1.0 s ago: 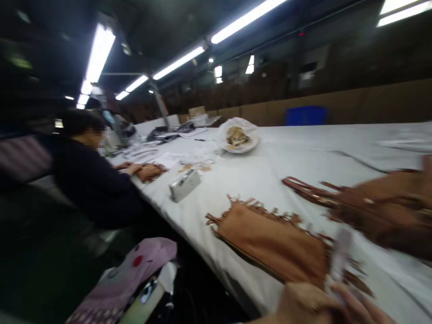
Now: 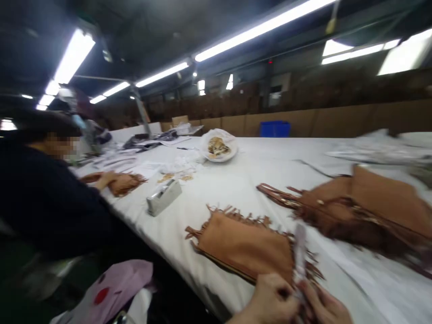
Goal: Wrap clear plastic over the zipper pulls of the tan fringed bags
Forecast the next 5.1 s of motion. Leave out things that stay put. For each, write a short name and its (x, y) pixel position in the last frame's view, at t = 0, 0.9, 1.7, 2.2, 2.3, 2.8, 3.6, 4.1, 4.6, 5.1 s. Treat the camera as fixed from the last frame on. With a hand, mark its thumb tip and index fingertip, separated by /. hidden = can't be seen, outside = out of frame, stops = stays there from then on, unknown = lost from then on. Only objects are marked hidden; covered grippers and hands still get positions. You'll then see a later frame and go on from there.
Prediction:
left hand: (311, 303)/(309, 316) (308, 317)/outside (303, 315)/(304, 323) (302, 315)/(303, 322) (302, 315)/(304, 323) (304, 315)/(304, 323) (305, 312)/(303, 322) (304, 312)/(304, 321) (303, 310)/(304, 320) (302, 309)/(304, 320)
right hand: (294, 275)/(293, 290) (313, 294)/(305, 298) (311, 294)/(303, 294) (313, 294)/(302, 292) (313, 294)/(302, 291) (313, 293)/(303, 292) (311, 292)/(302, 290) (309, 290)/(301, 288) (308, 288)/(300, 288) (307, 287)/(300, 286)

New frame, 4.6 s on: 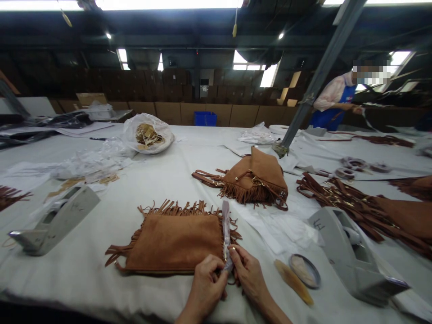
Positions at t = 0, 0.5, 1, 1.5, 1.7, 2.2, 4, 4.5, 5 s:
tan fringed bag: (175, 242) (176, 242) (176, 242) (176, 245) (176, 247) (175, 247) hidden hidden (191, 237)
piece of clear tape: hidden hidden hidden hidden hidden hidden hidden (395, 273) (419, 317)
right hand: (230, 249)/(226, 249) (230, 248)/(226, 248) (230, 249)/(226, 249) (234, 250)/(228, 243) (246, 254)/(242, 243) (285, 228)/(288, 231) outside/(429, 295) (406, 284)/(395, 290) (426, 313)/outside

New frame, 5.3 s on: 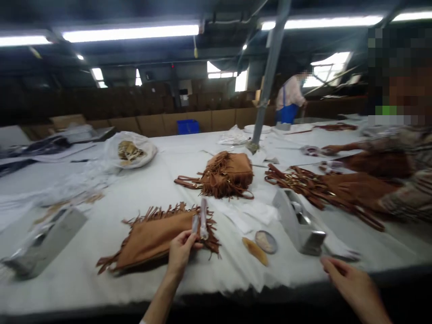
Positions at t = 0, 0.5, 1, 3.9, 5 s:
tan fringed bag: (159, 238) (154, 238) (152, 235) (136, 236) (119, 195)
piece of clear tape: (321, 257) (196, 226) (193, 223) hidden hidden
left hand: (195, 233)/(196, 233) (196, 228)/(196, 227) (197, 226)/(198, 225) (176, 227)/(178, 223) (148, 180)/(148, 171)
right hand: (316, 252)/(316, 259) (197, 227)/(197, 234) (195, 223)/(200, 230) (162, 217)/(159, 212) unknown

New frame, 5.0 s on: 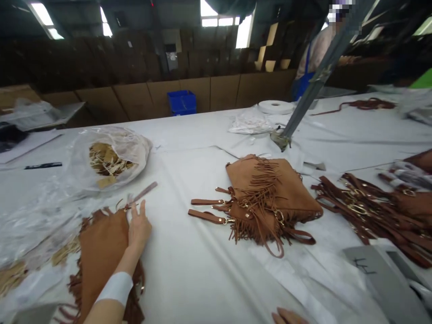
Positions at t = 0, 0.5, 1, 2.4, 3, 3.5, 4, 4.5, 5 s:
tan fringed bag: (270, 187) (270, 187) (249, 202) (226, 283) (239, 300) (245, 312) (250, 315) (248, 312) (247, 311)
clear plastic wrap piece: hidden hidden hidden hidden hidden hidden hidden (323, 302) (290, 283)

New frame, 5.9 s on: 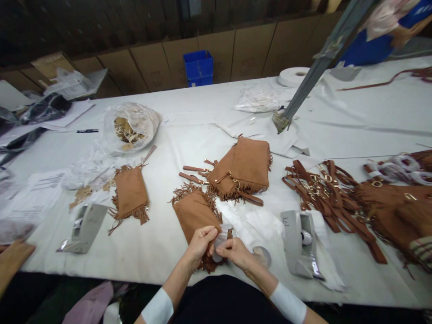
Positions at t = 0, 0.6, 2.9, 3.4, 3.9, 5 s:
clear plastic wrap piece: (219, 245) (227, 226) hidden hidden (222, 189) (218, 213)
left hand: (217, 227)/(221, 233) (213, 234)/(212, 244) unknown

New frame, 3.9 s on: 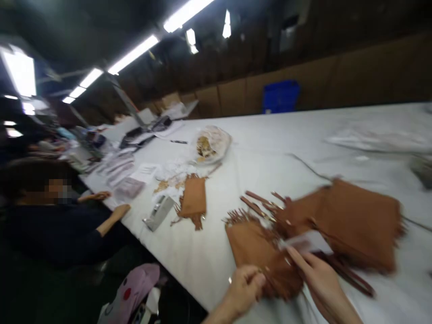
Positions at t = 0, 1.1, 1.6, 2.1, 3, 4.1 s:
tan fringed bag: (260, 254) (259, 261) (258, 262) (260, 262) (265, 261) (264, 262)
clear plastic wrap piece: (307, 243) (293, 271) (305, 280) (283, 278) (300, 281) (304, 285)
left hand: (265, 277)/(262, 294) (269, 290)/(265, 301) (268, 293)/(264, 295) (264, 291)/(262, 302) (274, 293)/(269, 300) (278, 297)/(268, 295)
right hand: (281, 240)/(281, 247) (279, 280)/(279, 298) (273, 291)/(269, 310) (271, 300)/(266, 302) (277, 305)/(276, 286) (277, 293)/(279, 294)

